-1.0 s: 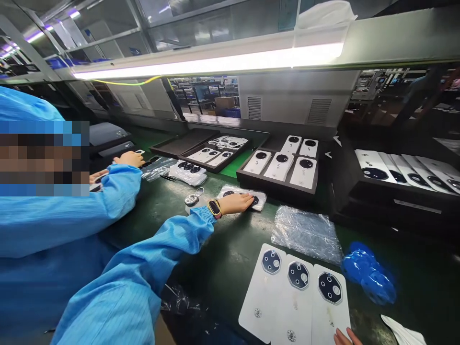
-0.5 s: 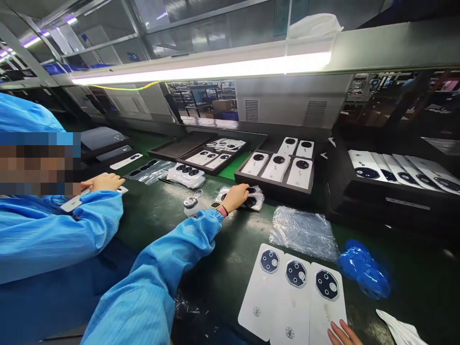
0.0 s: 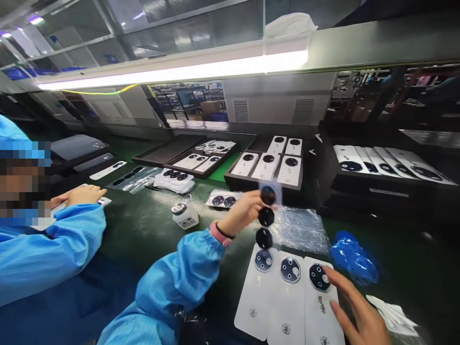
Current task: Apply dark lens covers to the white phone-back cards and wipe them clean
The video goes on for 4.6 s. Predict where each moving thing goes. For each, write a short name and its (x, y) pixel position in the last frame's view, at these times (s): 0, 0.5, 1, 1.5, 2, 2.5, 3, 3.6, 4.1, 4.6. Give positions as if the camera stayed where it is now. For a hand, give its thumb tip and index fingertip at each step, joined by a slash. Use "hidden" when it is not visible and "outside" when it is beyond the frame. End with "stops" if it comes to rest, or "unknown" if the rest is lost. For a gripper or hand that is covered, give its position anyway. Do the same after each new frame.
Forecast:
clear sheet of six dark lens covers: (266, 217) (329, 266) (329, 269) (321, 278) (325, 295) (316, 284) (332, 261) (327, 254) (296, 223) (294, 221)
left hand: (269, 197)/(267, 202) (314, 234)/(314, 221) (318, 241)/(323, 246) (325, 248)/(329, 258) (343, 281)/(335, 292) (334, 241)/(324, 250) (327, 237)/(334, 236) (315, 264)/(349, 264) (284, 233)/(298, 229) (278, 232)/(296, 229)

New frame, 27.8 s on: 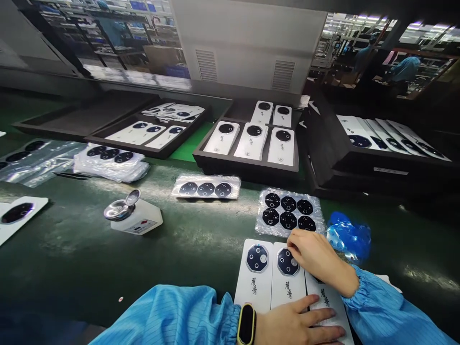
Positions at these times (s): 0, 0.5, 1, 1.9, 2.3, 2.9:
round blue protective film: (287, 262) (287, 262) (286, 262) (289, 286) (347, 236) (353, 237)
left hand: outside/(340, 344) outside outside outside outside outside
right hand: (291, 242)/(289, 251) (291, 243)/(289, 252) (301, 249)/(290, 257) (310, 294)/(303, 308) (352, 235)/(353, 245) (360, 227)/(356, 233)

